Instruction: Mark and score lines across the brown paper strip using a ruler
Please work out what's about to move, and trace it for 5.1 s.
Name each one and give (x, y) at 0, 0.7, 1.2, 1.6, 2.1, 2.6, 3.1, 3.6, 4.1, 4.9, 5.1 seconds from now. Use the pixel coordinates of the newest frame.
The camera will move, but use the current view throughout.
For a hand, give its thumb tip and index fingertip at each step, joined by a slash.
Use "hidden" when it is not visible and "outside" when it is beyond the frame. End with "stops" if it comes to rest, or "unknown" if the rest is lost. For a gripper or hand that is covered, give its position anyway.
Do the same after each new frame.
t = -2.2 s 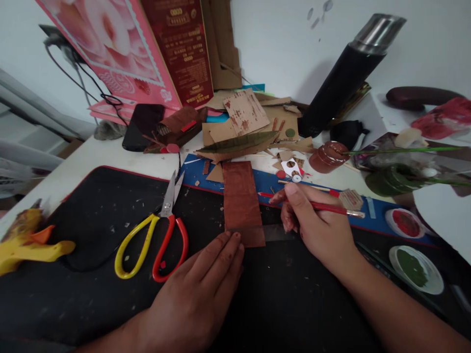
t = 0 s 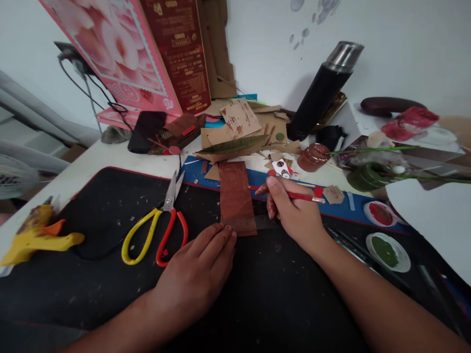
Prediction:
red pencil: (289, 194) (288, 199) (288, 200) (288, 199) (292, 192) (288, 189) (288, 187) (289, 184) (289, 183) (289, 190) (289, 191)
clear plastic ruler: (260, 223) (261, 223) (261, 225) (261, 225) (261, 218) (260, 215) stops
left hand: (225, 255)/(237, 239) (228, 252)/(237, 237) (229, 253)/(237, 237) (228, 251)/(236, 236) (233, 248)/(239, 227) stops
right hand: (269, 178)/(258, 196) (268, 184)/(265, 209) (266, 184)/(261, 207) (268, 183)/(262, 206) (272, 176)/(259, 192) (270, 173)/(257, 189) (271, 171)/(258, 188) (272, 167)/(259, 185) (272, 166)/(259, 185) (271, 173)/(260, 192) (269, 175)/(258, 193)

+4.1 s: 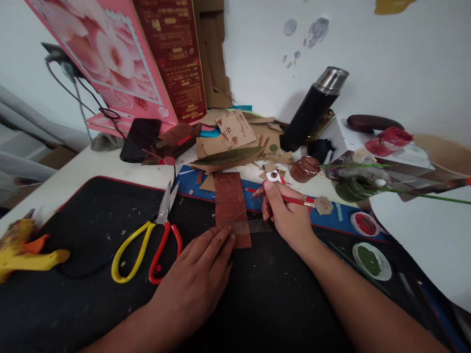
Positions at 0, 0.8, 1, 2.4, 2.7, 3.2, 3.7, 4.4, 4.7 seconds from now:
red pencil: (283, 198) (283, 205) (282, 206) (279, 207) (279, 207) (279, 207) (278, 207) (278, 204) (278, 203)
right hand: (266, 182)/(254, 198) (265, 189)/(254, 205) (264, 190)/(253, 207) (261, 192)/(253, 210) (261, 193)/(253, 211) (259, 192)/(252, 211) (258, 193)/(255, 214) (259, 190)/(249, 206) (260, 188)/(250, 205)

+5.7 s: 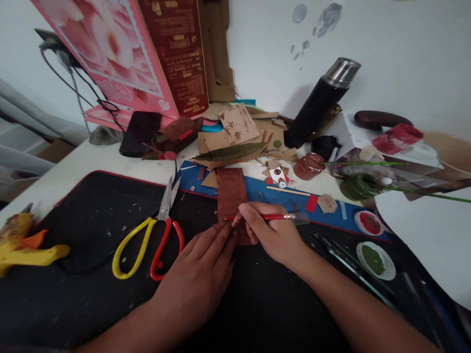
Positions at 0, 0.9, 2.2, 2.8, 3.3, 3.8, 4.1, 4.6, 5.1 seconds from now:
red pencil: (263, 218) (281, 211) (295, 205) (294, 208) (297, 207) (303, 205) (301, 201) (289, 206) (287, 206)
clear plastic ruler: (244, 227) (255, 224) (264, 243) (263, 247) (263, 247) (265, 251) (280, 285) stops
left hand: (231, 259)/(238, 235) (229, 257)/(238, 234) (225, 266)/(242, 253) (231, 261)/(241, 249) (227, 267)/(239, 257) (221, 266)/(233, 261) (215, 255)/(224, 253) (221, 262)/(233, 256) (227, 263)/(236, 256)
right hand: (240, 205)/(240, 229) (257, 197)/(252, 221) (276, 187)/(262, 207) (274, 191)/(257, 207) (278, 188)/(262, 207) (285, 183)/(267, 207) (282, 182)/(267, 204) (269, 187)/(262, 215) (266, 190)/(260, 216)

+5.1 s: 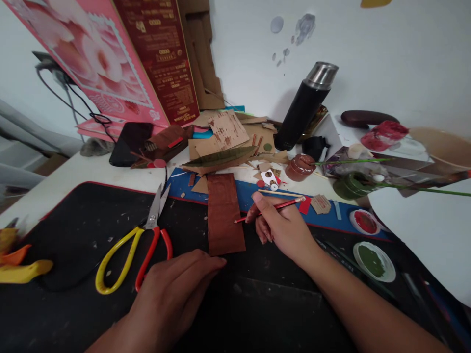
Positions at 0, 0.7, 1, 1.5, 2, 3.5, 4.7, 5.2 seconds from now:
clear plastic ruler: (270, 292) (270, 292) (270, 292) (270, 292) (275, 303) (261, 239) (258, 234) (258, 234)
left hand: (212, 271)/(224, 264) (215, 272)/(227, 265) (214, 270)/(228, 265) (226, 285)/(236, 269) (233, 295)/(234, 280) (228, 262)/(243, 243) (238, 271)/(247, 256) (237, 270)/(247, 256)
right hand: (252, 192)/(248, 220) (252, 194)/(248, 221) (251, 194)/(247, 222) (256, 191)/(249, 216) (260, 189)/(251, 213) (258, 188)/(247, 210) stops

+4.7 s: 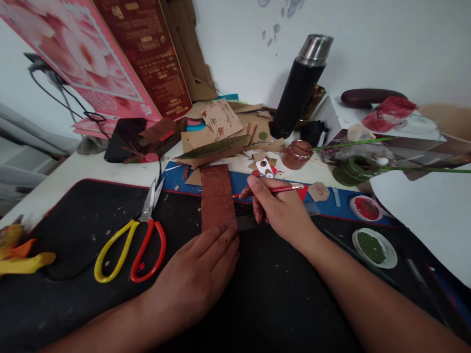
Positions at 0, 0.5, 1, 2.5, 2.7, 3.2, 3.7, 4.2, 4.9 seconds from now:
clear plastic ruler: (247, 223) (247, 223) (247, 222) (248, 227) (248, 228) (250, 233) (252, 233) (242, 239) (231, 229)
left hand: (229, 260)/(239, 246) (229, 258)/(239, 245) (227, 262)/(239, 246) (235, 258)/(243, 247) (231, 245)/(239, 235) (232, 242)/(239, 230) (221, 251)/(237, 234) (190, 260)/(208, 242) (167, 251)/(185, 235)

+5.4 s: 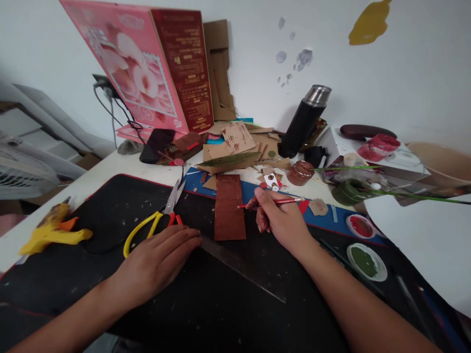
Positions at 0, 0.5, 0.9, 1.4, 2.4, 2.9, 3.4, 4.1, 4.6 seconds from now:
red pencil: (274, 203) (272, 201) (281, 197) (282, 200) (271, 206) stops
clear plastic ruler: (238, 266) (248, 249) (251, 226) (247, 212) (245, 215) stops
left hand: (186, 248)/(201, 240) (188, 252)/(205, 241) (204, 235)/(215, 226) (211, 228)/(221, 221) (209, 233)/(223, 223) stops
right hand: (255, 187)/(248, 209) (255, 185)/(250, 208) (263, 180)/(255, 201) (263, 184)/(253, 202) (253, 193)/(246, 210) (251, 193)/(245, 210) (250, 193)/(244, 210) stops

